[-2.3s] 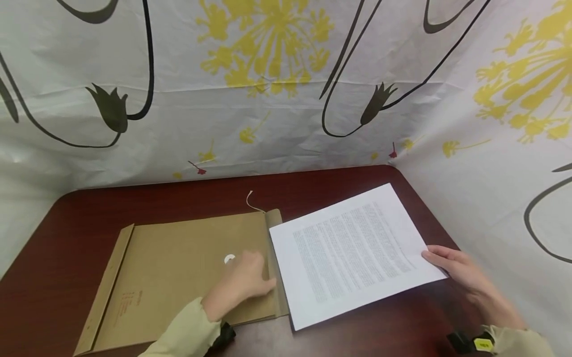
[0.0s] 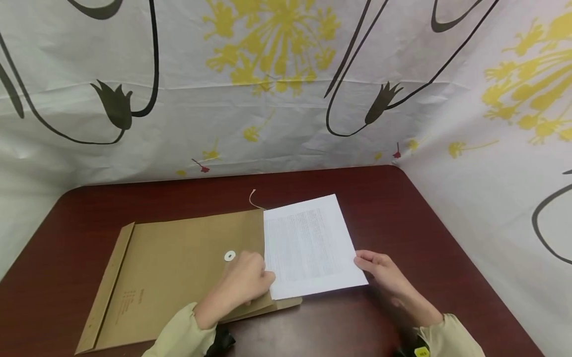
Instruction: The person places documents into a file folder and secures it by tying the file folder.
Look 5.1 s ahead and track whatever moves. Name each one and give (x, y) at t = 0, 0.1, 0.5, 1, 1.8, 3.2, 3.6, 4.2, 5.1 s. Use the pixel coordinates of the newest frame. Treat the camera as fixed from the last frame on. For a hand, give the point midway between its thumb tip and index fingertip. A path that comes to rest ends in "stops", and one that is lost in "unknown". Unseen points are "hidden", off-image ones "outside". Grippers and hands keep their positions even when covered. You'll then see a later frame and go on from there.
white printed documents: (302, 248) (299, 249) (290, 254) (279, 256) hidden hidden hidden hidden hidden
brown string-tie file folder: (190, 272) (190, 272) (191, 273) (193, 272) (195, 272) (198, 274) (200, 271) (214, 270) (263, 268)
left hand: (264, 279) (264, 279) (265, 277) (267, 276) (270, 279) (228, 207) (225, 213) (213, 217) (216, 227)
right hand: (356, 258) (348, 261) (326, 269) (292, 276) (275, 281) (276, 324) (282, 307) (304, 257) (307, 209)

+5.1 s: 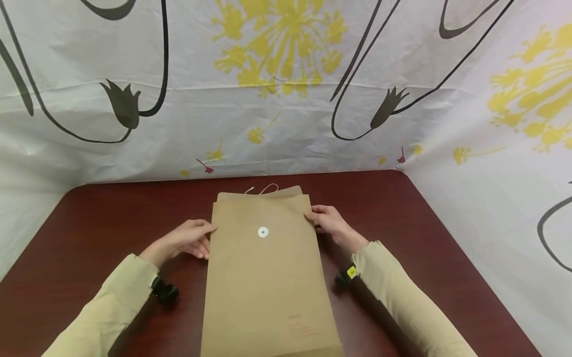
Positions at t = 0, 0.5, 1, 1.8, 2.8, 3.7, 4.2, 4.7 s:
brown string-tie file folder: (266, 270) (263, 266) (263, 268) (262, 271) (261, 274) (261, 275) stops
left hand: (220, 228) (223, 203) (226, 201) (228, 210) (226, 211) (227, 213) (226, 212) (221, 215)
right hand: (311, 211) (301, 197) (297, 194) (294, 194) (268, 220) (271, 277) (274, 319) outside

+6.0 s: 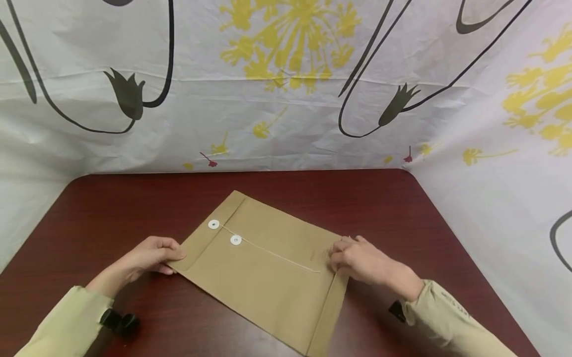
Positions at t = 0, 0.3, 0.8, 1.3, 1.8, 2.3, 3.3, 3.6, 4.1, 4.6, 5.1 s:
brown string-tie file folder: (265, 263) (273, 254) (275, 237) stops
left hand: (190, 257) (194, 272) (209, 276) (208, 268) (219, 265) (219, 264) (223, 270) stops
right hand: (341, 273) (345, 244) (340, 214) (296, 222) (258, 227) (260, 228) (259, 235) (262, 242) (233, 249) (216, 239) (213, 231)

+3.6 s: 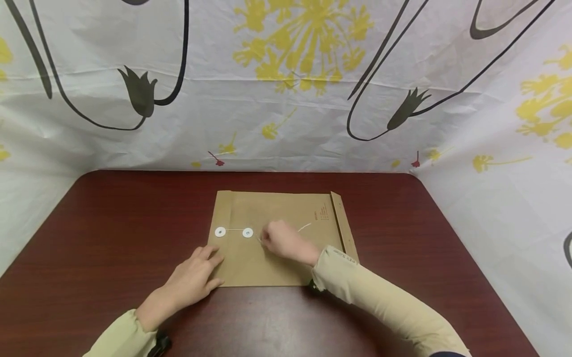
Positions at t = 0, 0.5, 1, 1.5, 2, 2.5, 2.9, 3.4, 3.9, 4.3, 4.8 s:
left hand: (228, 270) (227, 270) (226, 271) (226, 271) (225, 272) (225, 272) (225, 268) (230, 221) stops
right hand: (268, 243) (239, 248) (222, 238) (219, 230) (214, 234) (219, 225) (225, 220) (233, 220) (242, 203) stops

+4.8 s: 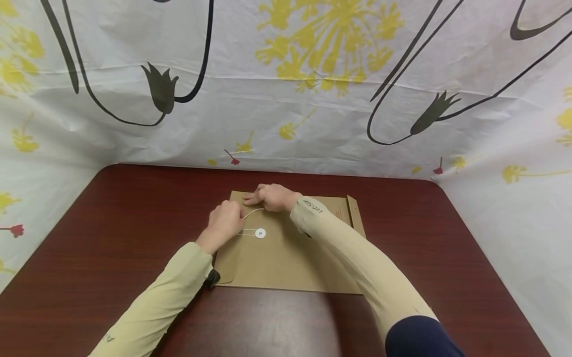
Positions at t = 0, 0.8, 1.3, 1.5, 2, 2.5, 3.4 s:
left hand: (246, 220) (260, 224) (272, 229) (275, 232) (277, 249) (230, 280) unknown

